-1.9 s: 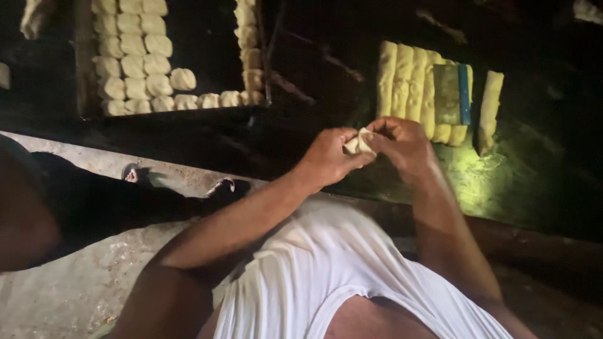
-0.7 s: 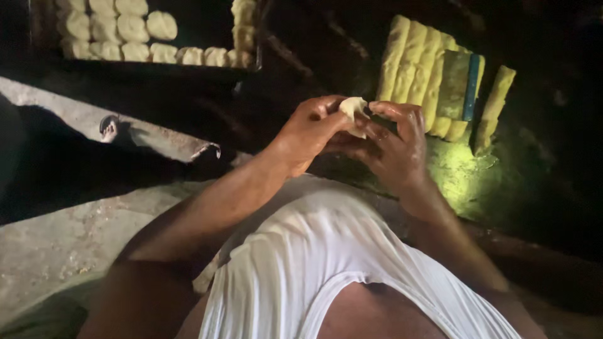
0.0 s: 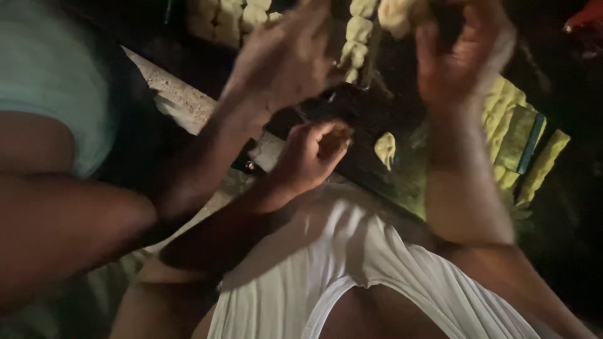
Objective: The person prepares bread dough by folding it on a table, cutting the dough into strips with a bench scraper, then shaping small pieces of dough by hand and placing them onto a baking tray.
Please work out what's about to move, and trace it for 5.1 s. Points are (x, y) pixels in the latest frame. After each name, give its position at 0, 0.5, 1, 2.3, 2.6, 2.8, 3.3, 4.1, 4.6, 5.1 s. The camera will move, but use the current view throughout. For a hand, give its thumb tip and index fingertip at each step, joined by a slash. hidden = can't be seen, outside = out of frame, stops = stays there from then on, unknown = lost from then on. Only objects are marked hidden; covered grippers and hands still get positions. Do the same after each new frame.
bench scraper with blue handle: (521, 140) (521, 140) (521, 140) (521, 140) (521, 140) (521, 140) (521, 140) (521, 140) (521, 140) (533, 87)
long dough strip: hidden hidden hidden (499, 195) (475, 188) (489, 180) (488, 186) (499, 191) (513, 193) (506, 191)
left hand: (347, 138)/(346, 119) (321, 80)/(323, 69) (306, 13)/outside (455, 180)/(480, 166) (451, 174)/(445, 172) (463, 172)/(456, 174) (451, 172)/(445, 170) (441, 171)/(443, 159) (459, 153)/(460, 149) (438, 164)/(451, 154)
right hand: (415, 16)/(417, 9) (440, 101)/(437, 86) (522, 128)/(527, 112) (547, 204)/(571, 193) (528, 211)/(541, 202) (513, 202)/(532, 189) (468, 199)/(491, 184) (448, 199)/(461, 186) (433, 197)/(458, 173) (514, 97)/(549, 86)

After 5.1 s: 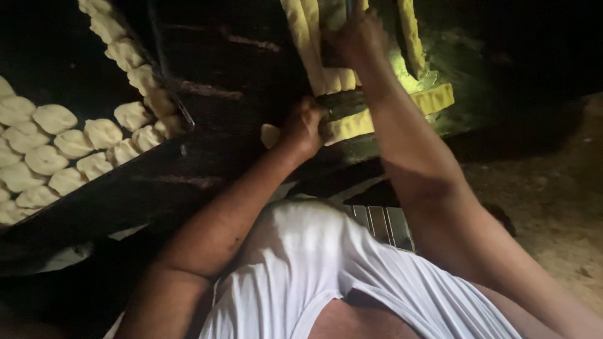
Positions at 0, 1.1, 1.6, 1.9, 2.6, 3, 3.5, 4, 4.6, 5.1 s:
bench scraper with blue handle: (339, 15) (433, 95) (440, 33) (376, 19) (336, 54) stops
small square dough piece: hidden (330, 133) (311, 142) (321, 158) (252, 126) (274, 138) (272, 142) (295, 140) (262, 151) (241, 180)
left hand: (322, 128)/(324, 113) (324, 133)/(316, 124) (306, 148)/(302, 134) (308, 162)/(303, 150) (254, 135)/(248, 124) (266, 147)/(266, 134) (269, 140)/(283, 133) (297, 159)/(284, 156) (264, 158)/(268, 142) (229, 185)/(213, 152)
right hand: (341, 26)/outside (431, 92)/(435, 87) (438, 51)/(441, 52) (340, 66)/(337, 65) (265, 157)/(260, 148) (288, 143)/(286, 135) (285, 164)/(287, 139) (301, 137)/(294, 123) (282, 174)/(278, 165) (248, 168)/(240, 159)

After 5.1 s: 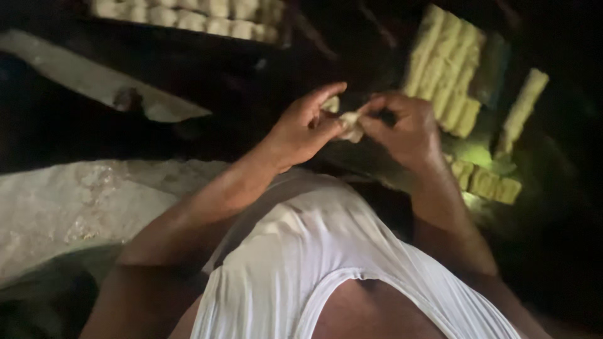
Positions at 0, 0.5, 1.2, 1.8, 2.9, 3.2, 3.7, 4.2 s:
small square dough piece: hidden hidden (441, 141) (322, 90) (393, 122) (425, 128) (434, 106) (413, 110)
thin tapered dough strip: (522, 111) (522, 111) (522, 111) (522, 111) (522, 111) (522, 111) (522, 111) (529, 92)
left hand: (341, 123)/(342, 90) (291, 118)/(294, 110) (364, 129)/(365, 121) (311, 98)/(315, 94) (380, 123)/(385, 112) (409, 142)/(410, 120) (427, 116)/(434, 106) (406, 115)/(411, 105)

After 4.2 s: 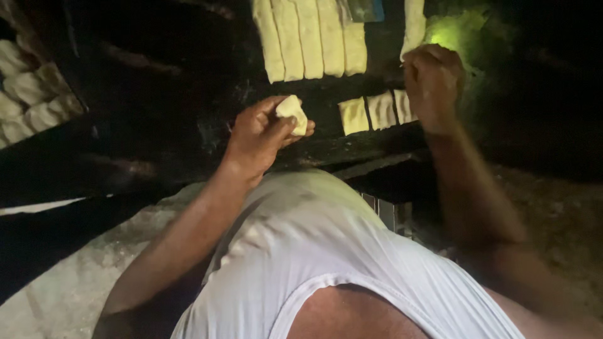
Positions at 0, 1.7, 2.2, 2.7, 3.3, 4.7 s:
small square dough piece: (292, 115) hidden (115, 22) hidden hidden hidden
small square dough piece: (353, 116) hidden hidden hidden (359, 127) (264, 142)
thin tapered dough strip: (414, 26) (404, 52) stops
left hand: (293, 120)/(298, 103) (101, 176)/(92, 152) (112, 190)/(110, 174) (136, 182)/(137, 168) (258, 155)/(259, 140) (270, 165)/(269, 146)
right hand: (409, 61)/(404, 59) (60, 26)/(58, 14) (112, 4)/outside unknown

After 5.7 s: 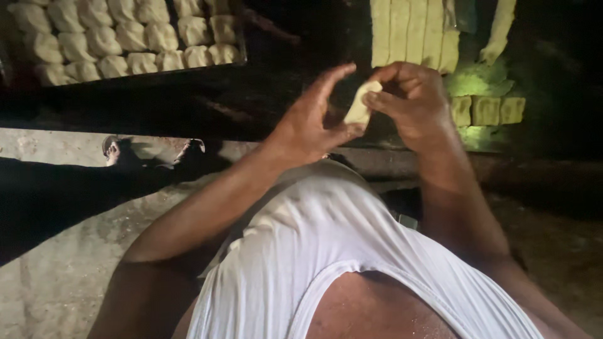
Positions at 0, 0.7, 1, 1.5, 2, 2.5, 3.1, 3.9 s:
small square dough piece: (362, 105) (292, 106) (243, 54) hidden hidden hidden hidden hidden
small square dough piece: (461, 110) (461, 110) hidden hidden hidden (465, 104) (383, 105) (355, 87)
left hand: (356, 124)/(346, 115) (298, 116)/(298, 106) (243, 119)/(229, 84) (224, 126)/(228, 115) (268, 119)/(271, 109) (359, 118)/(359, 109) (368, 107)/(367, 100) (350, 105)/(356, 90)
right hand: (369, 94)/(372, 85) (306, 106)/(287, 88) (255, 40)/(249, 24) outside outside (468, 110)/(475, 100) (411, 100)/(410, 94) (396, 132)/(385, 120)

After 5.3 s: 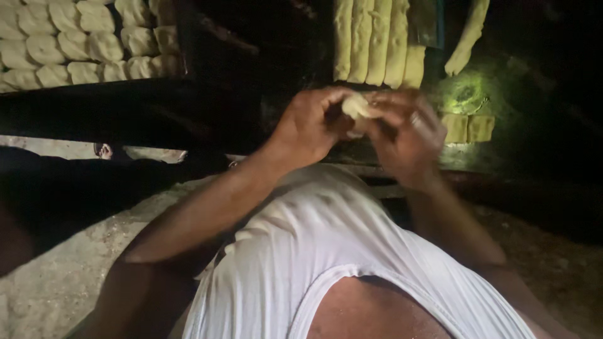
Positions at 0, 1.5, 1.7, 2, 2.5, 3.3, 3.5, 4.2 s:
small square dough piece: (455, 128) (455, 128) (455, 128) (455, 128) (455, 128) (443, 148) (396, 146) (314, 116)
left hand: (362, 125)/(367, 103) (198, 132)/(194, 110) (196, 136)/(191, 114) (194, 139)/(192, 118) (225, 128)/(228, 112) (358, 147)/(362, 132) (387, 152)/(388, 125) (319, 125)/(315, 111)

